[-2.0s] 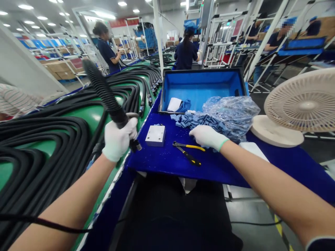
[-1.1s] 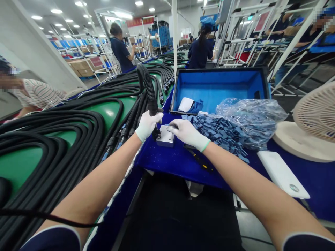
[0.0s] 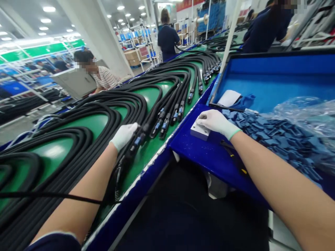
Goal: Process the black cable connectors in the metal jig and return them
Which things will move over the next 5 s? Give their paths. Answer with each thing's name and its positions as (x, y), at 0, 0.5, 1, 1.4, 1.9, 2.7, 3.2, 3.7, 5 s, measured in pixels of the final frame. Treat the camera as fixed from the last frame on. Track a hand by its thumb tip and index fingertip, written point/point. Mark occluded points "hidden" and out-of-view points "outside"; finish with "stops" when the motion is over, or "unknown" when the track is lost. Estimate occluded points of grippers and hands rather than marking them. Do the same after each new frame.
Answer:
black corrugated cable with connector: (138, 140) (144, 149) stops
black corrugated cable with connector: (120, 174) (114, 159) (147, 132) (188, 151) (196, 147) (201, 152) (204, 153) (212, 142) (202, 142)
yellow and black pliers: (234, 155) (234, 155) (234, 155) (234, 155) (222, 147) (206, 144) (204, 144) hidden (235, 154)
left hand: (140, 126)/(139, 129) (125, 135)/(129, 133) (142, 116)/(143, 118) (180, 150)/(187, 147) (195, 133)/(197, 127) (209, 131)/(205, 120) (211, 127)/(208, 121) (210, 118)/(211, 113) (193, 136)/(197, 140)
right hand: (198, 122)/(199, 123) (159, 158)/(155, 140) (164, 155)/(164, 143) (202, 159)/(197, 146) (227, 156)/(225, 154) (205, 153)/(206, 152) (206, 148)/(207, 149) unknown

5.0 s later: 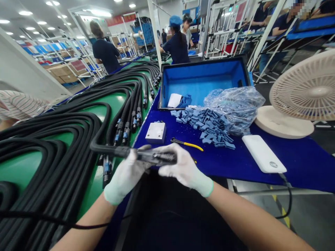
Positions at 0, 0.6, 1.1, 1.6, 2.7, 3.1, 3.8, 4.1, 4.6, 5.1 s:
black corrugated cable with connector: (141, 155) (134, 115) (137, 117) (138, 117) (117, 126) (108, 144) (86, 172) (91, 176) stops
black corrugated cable with connector: hidden hidden hidden hidden hidden hidden hidden outside (52, 215) (125, 209)
square metal jig block: (155, 132) (155, 132) (155, 132) (155, 132) (144, 144) (156, 134) stops
left hand: (139, 150)/(147, 152) (145, 106)/(142, 104) (147, 110)/(145, 109) (147, 113)/(146, 109) (132, 129)/(134, 115) (124, 155)/(126, 139) (83, 174)/(88, 174) (72, 211)/(71, 204) outside (114, 212)/(122, 203)
right hand: (161, 170)/(160, 151) (181, 126)/(178, 125) (174, 130)/(170, 126) (151, 127)/(151, 128) (129, 143)/(133, 143) (121, 158)/(127, 159) (136, 170)/(130, 165) (132, 176)/(127, 171) (90, 250)/(83, 219) (143, 205)/(141, 205)

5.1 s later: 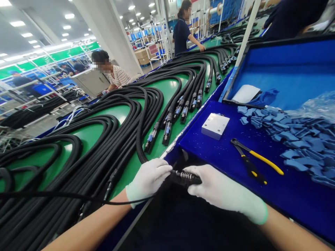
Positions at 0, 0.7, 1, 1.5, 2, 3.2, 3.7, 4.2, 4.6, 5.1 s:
black corrugated cable with connector: (170, 175) (195, 152) (200, 153) (204, 151) (209, 148) (223, 140) (211, 108) (223, 93) (218, 92) (221, 89)
yellow and black pliers: (254, 159) (229, 150) (220, 144) (222, 148) (220, 144) (256, 156) stops
left hand: (166, 173)/(173, 170) (203, 135)/(203, 131) (207, 136)/(208, 131) (221, 128)/(219, 123) (226, 127)/(222, 121) (228, 152)/(227, 135) (208, 98)/(204, 98) (223, 91)/(218, 93) (220, 94)/(218, 92) (223, 94)/(220, 92)
right hand: (196, 185)/(193, 184) (241, 164)/(223, 153) (230, 161)/(207, 149) (229, 161)/(223, 152) (229, 155)/(225, 152) (237, 160)/(235, 137) (243, 118)/(246, 117) (238, 117)/(234, 113) (211, 113)/(214, 116) (209, 114)/(215, 116)

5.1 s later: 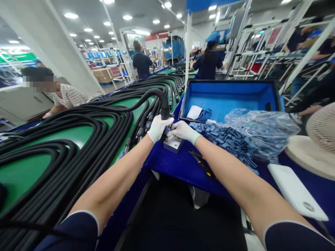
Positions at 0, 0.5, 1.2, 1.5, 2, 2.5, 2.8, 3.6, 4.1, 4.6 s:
black corrugated cable with connector: (128, 164) (128, 164) (128, 164) (128, 164) (128, 164) (136, 150) (140, 141) (142, 145) (153, 130) (153, 130)
black corrugated cable with connector: (165, 121) (132, 145) (131, 160) (116, 160) (94, 219) (101, 201) stops
black corrugated cable with connector: hidden hidden hidden hidden hidden hidden hidden hidden (82, 223) (64, 215)
left hand: (173, 120)/(172, 118) (158, 142)/(159, 132) (156, 168)/(154, 151) (132, 154)/(127, 142) (119, 166)/(119, 164) unknown
right hand: (168, 135)/(174, 136) (153, 154)/(152, 151) (149, 170)/(146, 162) (156, 168)/(154, 155) (162, 168)/(159, 165) (148, 171)/(146, 163) (138, 173)/(137, 164) (145, 173)/(141, 164) (145, 188)/(137, 182) (123, 212)/(117, 187)

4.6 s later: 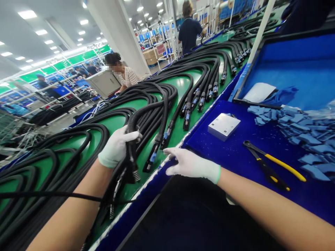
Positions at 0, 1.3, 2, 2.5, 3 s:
black corrugated cable with connector: (131, 159) (214, 149) (219, 151) (226, 151) hidden
yellow and black pliers: (271, 164) (252, 146) (232, 143) (231, 144) (218, 137)
left hand: (140, 134)/(141, 132) (217, 130)/(215, 126) (219, 130)/(219, 126) (232, 125)/(230, 118) unknown
right hand: (168, 173)/(163, 152) (259, 156)/(257, 157) (227, 155)/(219, 149) (231, 152)/(228, 143) (221, 143)/(223, 142)

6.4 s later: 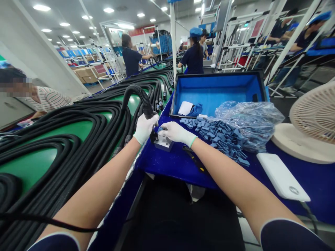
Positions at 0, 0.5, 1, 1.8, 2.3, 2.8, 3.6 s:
black corrugated cable with connector: (150, 121) (149, 122) (118, 146) (82, 227) (82, 227) (82, 227) hidden
black corrugated cable with connector: hidden hidden hidden outside (106, 182) (155, 189) (156, 170)
yellow and black pliers: (195, 159) (195, 159) (195, 159) (195, 159) (195, 159) (195, 159) (170, 158)
left hand: (158, 117)/(157, 116) (158, 117)/(157, 116) (119, 125)/(125, 128) (71, 210)/(74, 200) (93, 166)/(91, 165) (150, 173)/(152, 164) (154, 148)/(156, 145)
right hand: (161, 133)/(164, 135) (157, 133)/(161, 135) (158, 138)/(158, 138) (156, 145)/(157, 144) (123, 205)/(116, 178) (181, 176)/(183, 168) (163, 173)/(151, 162)

